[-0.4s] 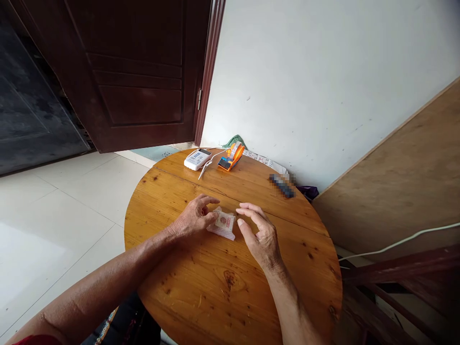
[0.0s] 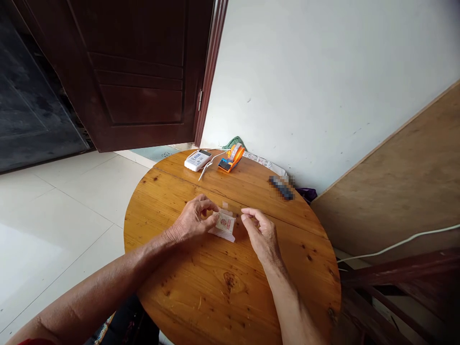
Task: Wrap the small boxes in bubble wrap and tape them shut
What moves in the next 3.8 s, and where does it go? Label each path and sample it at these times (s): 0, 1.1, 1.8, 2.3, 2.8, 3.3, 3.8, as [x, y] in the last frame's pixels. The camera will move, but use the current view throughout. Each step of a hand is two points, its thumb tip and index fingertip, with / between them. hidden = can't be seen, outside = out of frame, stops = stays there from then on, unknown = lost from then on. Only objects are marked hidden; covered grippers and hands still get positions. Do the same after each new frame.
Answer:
left hand: [216, 216]/[218, 215] [222, 229]/[229, 225] [221, 230]/[227, 223] [223, 230]/[228, 228] [222, 231]/[230, 228] [221, 230]/[226, 230] [225, 231]/[227, 229]
right hand: [243, 214]/[240, 211] [230, 210]/[230, 219] [233, 231]/[225, 232] [233, 216]/[231, 207] [226, 224]/[225, 203] [224, 222]/[226, 202] [224, 217]/[225, 200]

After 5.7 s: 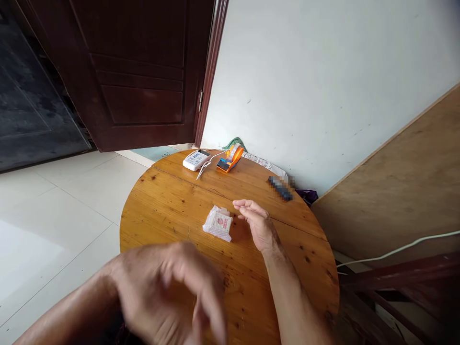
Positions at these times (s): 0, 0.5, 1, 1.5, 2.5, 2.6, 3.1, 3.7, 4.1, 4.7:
pink bubble wrap sheet: [218, 223] [221, 225] [226, 228] [225, 233] [228, 222] [230, 221] [229, 213] [230, 218] [219, 238] [224, 237]
small cream box with red emblem: [221, 223] [222, 225] [223, 237] hidden hidden hidden [224, 227] [224, 227] [224, 227] [279, 228]
left hand: [219, 294]/[221, 295] [219, 230]/[215, 218] [220, 232]/[210, 233] [222, 228]/[224, 224] [225, 214]/[222, 199] [227, 219]/[220, 198] [201, 208]/[204, 201] [216, 206]/[216, 198] [208, 219]/[212, 213] [225, 274]/[231, 227]
right hand: [240, 208]/[237, 204] [230, 214]/[224, 202] [237, 201]/[234, 202] [261, 196]/[260, 196] [244, 218]/[240, 219] [248, 217]/[244, 218] [254, 219]/[250, 216] [241, 215]/[236, 225] [232, 231]/[234, 236] [281, 233]/[279, 221]

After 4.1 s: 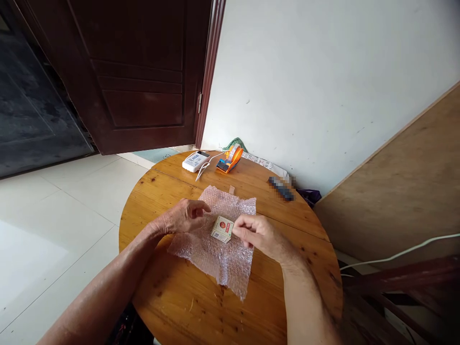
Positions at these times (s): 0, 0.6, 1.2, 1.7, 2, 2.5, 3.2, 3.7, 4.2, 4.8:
pink bubble wrap sheet: [217, 240] [223, 238] [225, 240] [222, 236] [223, 224] [221, 237] [220, 236] [218, 237] [221, 238] [222, 237]
small cream box with red emblem: [223, 229] [279, 229] [283, 235] [283, 235] [283, 235] [283, 235] [278, 234] [237, 220] [235, 228] [221, 227]
left hand: [206, 220]/[211, 214] [224, 275]/[230, 228] [223, 275]/[232, 225] [214, 227]/[211, 206] [213, 230]/[212, 209] [214, 271]/[227, 239] [237, 278]/[236, 236] [233, 276]/[238, 235] [204, 239]/[206, 219] [205, 239]/[206, 218]
right hand: [230, 233]/[232, 238] [282, 234]/[279, 222] [238, 219]/[234, 208] [239, 218]/[240, 208] [238, 218]/[239, 208] [241, 215]/[240, 208] [272, 232]/[281, 215] [234, 221]/[236, 210] [234, 233]/[234, 215] [230, 238]/[228, 224]

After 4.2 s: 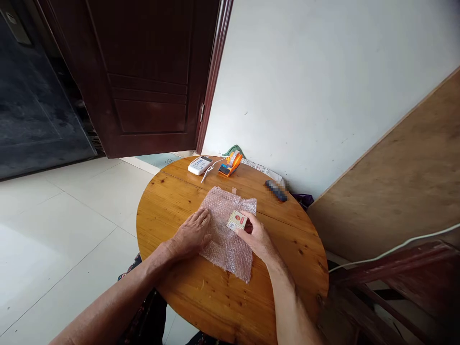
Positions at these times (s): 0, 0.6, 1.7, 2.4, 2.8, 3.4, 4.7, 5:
pink bubble wrap sheet: [224, 233] [225, 232] [224, 231] [227, 231] [232, 214] [231, 215] [225, 208] [222, 209]
small cream box with red emblem: [237, 222] [225, 222] [226, 224] [227, 224] [231, 222] [231, 221] hidden hidden
left hand: [210, 233]/[211, 216] [210, 233]/[210, 216] [209, 234]/[211, 216] [208, 247]/[207, 252] [217, 215]/[218, 218] [225, 217]/[224, 219] [216, 211]/[212, 213] [199, 212]/[193, 207]
right hand: [236, 228]/[236, 213] [233, 232]/[230, 220] [230, 232]/[230, 221] [228, 231]/[230, 216] [241, 225]/[239, 214] [239, 221]/[241, 226] [225, 224]/[221, 217] [222, 226]/[217, 215]

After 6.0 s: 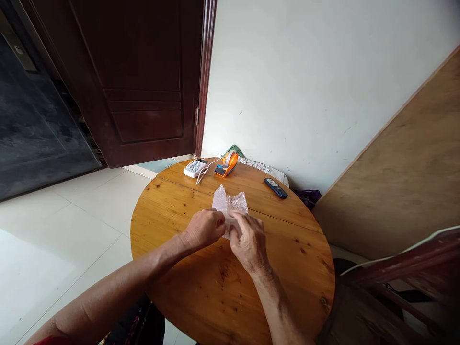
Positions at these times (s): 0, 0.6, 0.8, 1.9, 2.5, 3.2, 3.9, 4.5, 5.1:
pink bubble wrap sheet: [229, 209] [231, 214] [230, 214] [224, 208] [225, 212] [228, 206] [225, 229] [224, 224] [225, 225]
left hand: [220, 224]/[221, 229] [225, 226]/[228, 225] [225, 227]/[228, 225] [227, 224]/[225, 218] [224, 229]/[227, 220] [224, 228]/[226, 218] [221, 227]/[221, 221] [223, 222]/[224, 212] [222, 220]/[219, 204]
right hand: [236, 226]/[229, 214] [238, 223]/[242, 213] [235, 219]/[240, 210] [232, 227]/[225, 207] [231, 207]/[235, 209] [226, 206]/[226, 205] [228, 235]/[222, 224] [225, 215]/[227, 222] [226, 219]/[227, 222]

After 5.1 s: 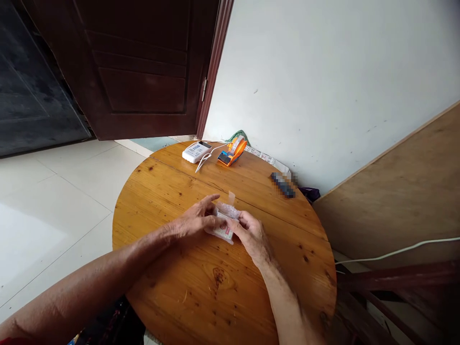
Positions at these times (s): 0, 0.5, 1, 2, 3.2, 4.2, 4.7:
left hand: [223, 217]/[221, 197] [221, 223]/[228, 199] [223, 220]/[228, 200] [225, 230]/[229, 210] [227, 225]/[228, 222] [215, 225]/[225, 224] [217, 225]/[227, 225]
right hand: [227, 217]/[227, 219] [232, 211]/[233, 227] [235, 206]/[229, 213] [230, 218]/[226, 219] [235, 224]/[228, 225] [232, 221]/[235, 201] [235, 212]/[237, 201]

